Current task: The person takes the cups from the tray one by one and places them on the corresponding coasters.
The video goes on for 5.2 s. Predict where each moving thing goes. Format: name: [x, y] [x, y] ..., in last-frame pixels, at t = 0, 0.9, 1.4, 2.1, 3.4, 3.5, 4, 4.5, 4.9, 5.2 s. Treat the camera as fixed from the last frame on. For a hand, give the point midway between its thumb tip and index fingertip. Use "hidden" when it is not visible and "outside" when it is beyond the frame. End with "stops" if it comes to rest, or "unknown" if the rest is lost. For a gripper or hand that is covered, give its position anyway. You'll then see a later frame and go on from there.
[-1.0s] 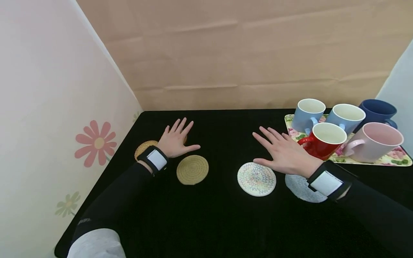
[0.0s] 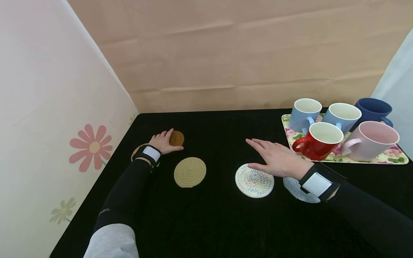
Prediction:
brown wooden coaster: [172, 139] [179, 139] [189, 137] [207, 138] [227, 141] [225, 141] [225, 140] [225, 140] [228, 139] [232, 138]
left hand: [179, 138] [186, 138] [197, 137] [215, 138] [228, 140] [223, 139] [210, 138] unknown
right hand: [252, 154] [240, 149] [234, 144] [237, 140] [235, 138] [232, 138] [220, 139] [219, 140] [223, 139] [228, 138]

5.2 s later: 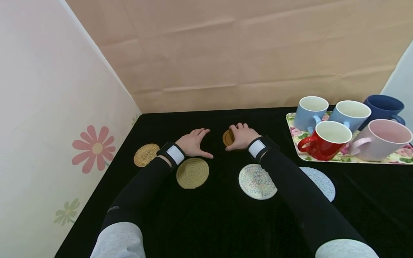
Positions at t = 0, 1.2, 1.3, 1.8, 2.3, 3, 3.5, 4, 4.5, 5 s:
brown wooden coaster: [235, 138] [257, 130] [258, 129] [261, 129] stops
beige spiral woven coaster: [192, 173] [192, 173] [192, 173] [192, 173] [192, 173] [192, 173] [192, 173] [194, 172] [198, 168] [202, 163]
right hand: [231, 138] [255, 130] [257, 129] [260, 129] [257, 125] [258, 146] [253, 164] [253, 165] [255, 162] [257, 163]

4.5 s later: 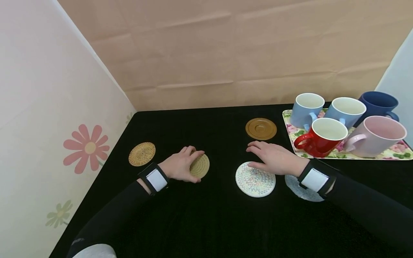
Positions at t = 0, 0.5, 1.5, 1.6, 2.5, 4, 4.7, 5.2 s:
beige spiral woven coaster: [195, 166] [199, 162] [207, 152] [208, 151] [217, 145] [211, 147] [211, 146] [217, 140]
left hand: [204, 167] [207, 162] [217, 152] [218, 151] [226, 145] [201, 150] unknown
right hand: [252, 160] [254, 161] [257, 161] [257, 161] [256, 161] [208, 147] [209, 147] [216, 140]

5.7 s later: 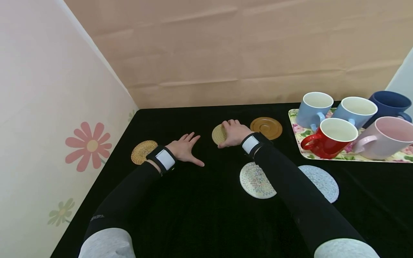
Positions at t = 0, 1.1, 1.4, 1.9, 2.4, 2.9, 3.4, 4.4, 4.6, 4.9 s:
orange rattan coaster: [144, 152] [144, 152] [144, 152] [144, 152] [144, 152] [144, 152] [146, 153] [148, 151] [151, 150] [156, 148]
right hand: [223, 135] [227, 129] [227, 130] [228, 131] [239, 153] [251, 158] [257, 161] [258, 163] [255, 163] [245, 160]

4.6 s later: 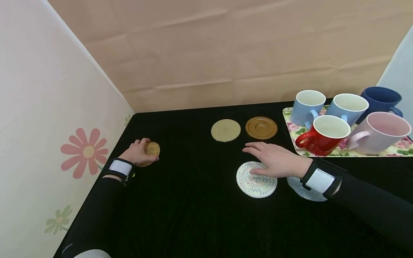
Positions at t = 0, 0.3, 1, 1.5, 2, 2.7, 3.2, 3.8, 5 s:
orange rattan coaster: [147, 153] [152, 152] [163, 149] [169, 147] [176, 146] [182, 142] [186, 140] [187, 137] [190, 135]
left hand: [155, 149] [159, 148] [171, 146] [178, 144] [184, 142] [190, 139] [195, 137] [196, 134] [200, 132]
right hand: [251, 163] [241, 160] [229, 159] [231, 159] [232, 160] [236, 160] [238, 159] unknown

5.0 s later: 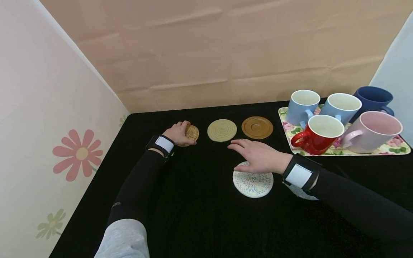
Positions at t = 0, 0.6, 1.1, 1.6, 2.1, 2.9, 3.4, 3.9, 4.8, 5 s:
white speckled woven coaster: [253, 179] [253, 179] [253, 179] [254, 180] [253, 180] [244, 180] [231, 178] [222, 175] [207, 173] [205, 173]
left hand: [196, 133] [220, 145] [255, 179] [259, 182] [259, 182] [250, 183] [238, 180] [228, 178] [214, 175] [213, 175]
right hand: [235, 160] [266, 170] [271, 181] [269, 182] [267, 182] [269, 182] [260, 179] [248, 182] [249, 182] unknown

